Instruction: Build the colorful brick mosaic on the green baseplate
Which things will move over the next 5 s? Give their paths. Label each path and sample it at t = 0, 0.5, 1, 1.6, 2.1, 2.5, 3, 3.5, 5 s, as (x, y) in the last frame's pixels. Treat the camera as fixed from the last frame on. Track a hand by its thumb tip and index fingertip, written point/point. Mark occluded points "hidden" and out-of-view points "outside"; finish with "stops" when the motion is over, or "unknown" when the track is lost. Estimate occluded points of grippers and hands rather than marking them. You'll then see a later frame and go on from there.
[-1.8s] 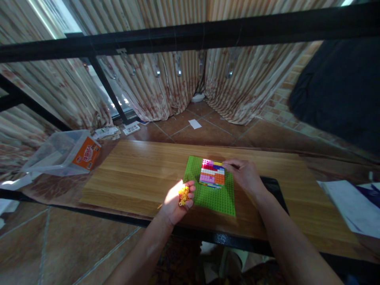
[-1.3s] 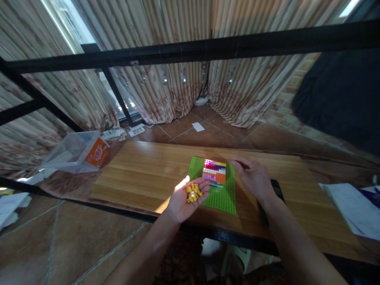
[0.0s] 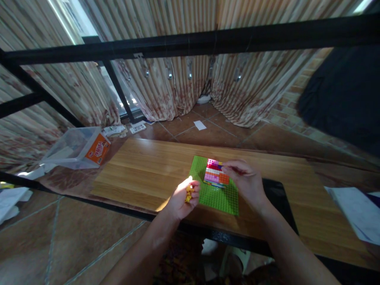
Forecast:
handful of small yellow bricks: (189, 193) (184, 190) (184, 190) (184, 190) (187, 190) (188, 193) (185, 191) (180, 190) (187, 185)
small yellow brick: (223, 168) (219, 154) (214, 161) (214, 161) hidden hidden hidden hidden hidden
left hand: (192, 180)/(195, 184) (187, 177)/(189, 183) (186, 176)/(190, 183) (185, 176)/(190, 183) (185, 177)/(192, 176) (186, 177)/(191, 178) (185, 179)/(192, 178) (181, 177)/(187, 180) (183, 175)/(191, 171)
right hand: (224, 169)/(222, 167) (222, 157)/(218, 157) (214, 161)/(210, 160) (214, 161)/(210, 159) (200, 174)/(195, 174) (187, 187)/(185, 187) (210, 164)/(207, 165) (210, 159)/(208, 161) (221, 175)/(214, 172)

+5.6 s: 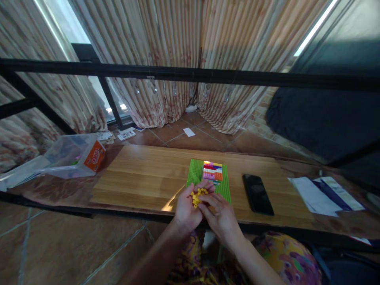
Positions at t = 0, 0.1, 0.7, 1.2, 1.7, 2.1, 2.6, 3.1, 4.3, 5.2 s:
handful of small yellow bricks: (198, 197) (196, 202) (183, 195) (195, 148) (197, 150) stops
small yellow brick: hidden hidden (235, 173) (226, 164) (221, 163) stops
left hand: (194, 184)/(205, 182) (193, 188)/(203, 186) (185, 186)/(190, 187) (196, 142)/(201, 142) (198, 145)/(203, 144) stops
right hand: (201, 204)/(197, 202) (200, 208)/(195, 206) (236, 174)/(233, 170) (228, 162)/(224, 161) (224, 160)/(216, 157) (223, 161)/(216, 154) (222, 160)/(219, 154) (220, 160)/(219, 155) stops

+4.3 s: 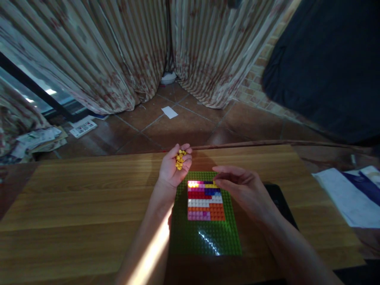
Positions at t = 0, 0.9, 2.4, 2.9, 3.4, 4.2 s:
small yellow brick: hidden hidden (205, 157) (229, 182) (222, 183) (220, 183)
left hand: (179, 146)/(186, 147) (178, 146)/(185, 146) (182, 145)/(196, 141) stops
right hand: (216, 182)/(214, 170) (217, 181)/(217, 173) (206, 162)/(203, 162) (232, 183)/(229, 181) (226, 181)/(219, 180) (221, 179)/(220, 187)

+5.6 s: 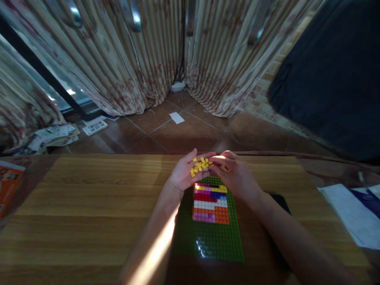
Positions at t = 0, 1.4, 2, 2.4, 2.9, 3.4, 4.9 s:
small yellow brick: (210, 163) (218, 186) (217, 186) (218, 187) hidden hidden hidden
small yellow brick: hidden hidden hidden hidden (215, 171) (213, 186) (214, 188)
right hand: (212, 165)/(208, 162) (219, 184)/(217, 188) (218, 182)/(217, 187) (213, 164)/(207, 162) (216, 172)/(212, 172) (215, 187)/(211, 189) (215, 184)/(211, 188)

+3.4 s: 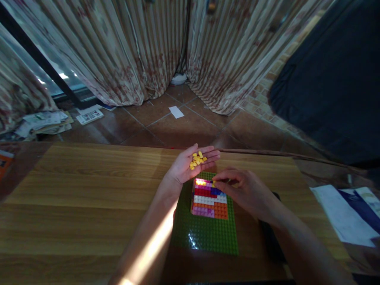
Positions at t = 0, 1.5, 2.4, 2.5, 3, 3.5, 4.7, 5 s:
small yellow brick: hidden hidden (208, 162) (208, 161) (215, 166) (212, 181) hidden hidden
right hand: (216, 183)/(212, 185) (216, 180)/(212, 184) (209, 165)/(207, 163) (209, 165)/(207, 163) (216, 169)/(211, 168) (213, 182)/(209, 183) (213, 158)/(204, 153) (205, 159)/(197, 155)

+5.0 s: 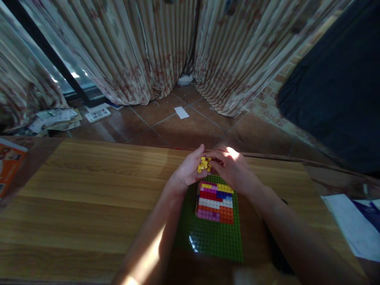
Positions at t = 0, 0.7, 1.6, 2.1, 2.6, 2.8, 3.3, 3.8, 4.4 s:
small yellow brick: hidden (220, 157) (217, 180) (215, 185) stops
small yellow brick: hidden (216, 159) (210, 155) (210, 154) (210, 153) (210, 154) (216, 157) (217, 164) (211, 184)
left hand: (203, 147)/(220, 154) (215, 156)/(219, 161) (211, 155)/(212, 158) (211, 155)/(213, 157) (210, 154)/(212, 157) (211, 154)/(212, 157) (216, 157)/(217, 161) (214, 152)/(217, 160) (210, 149)/(214, 158)
right hand: (211, 161)/(204, 157) (221, 158)/(219, 153) (218, 182)/(216, 183) (216, 185)/(215, 187) (217, 183)/(216, 189) (215, 182)/(214, 187) (223, 162)/(221, 157) (220, 164)/(218, 162) (213, 183)/(210, 187)

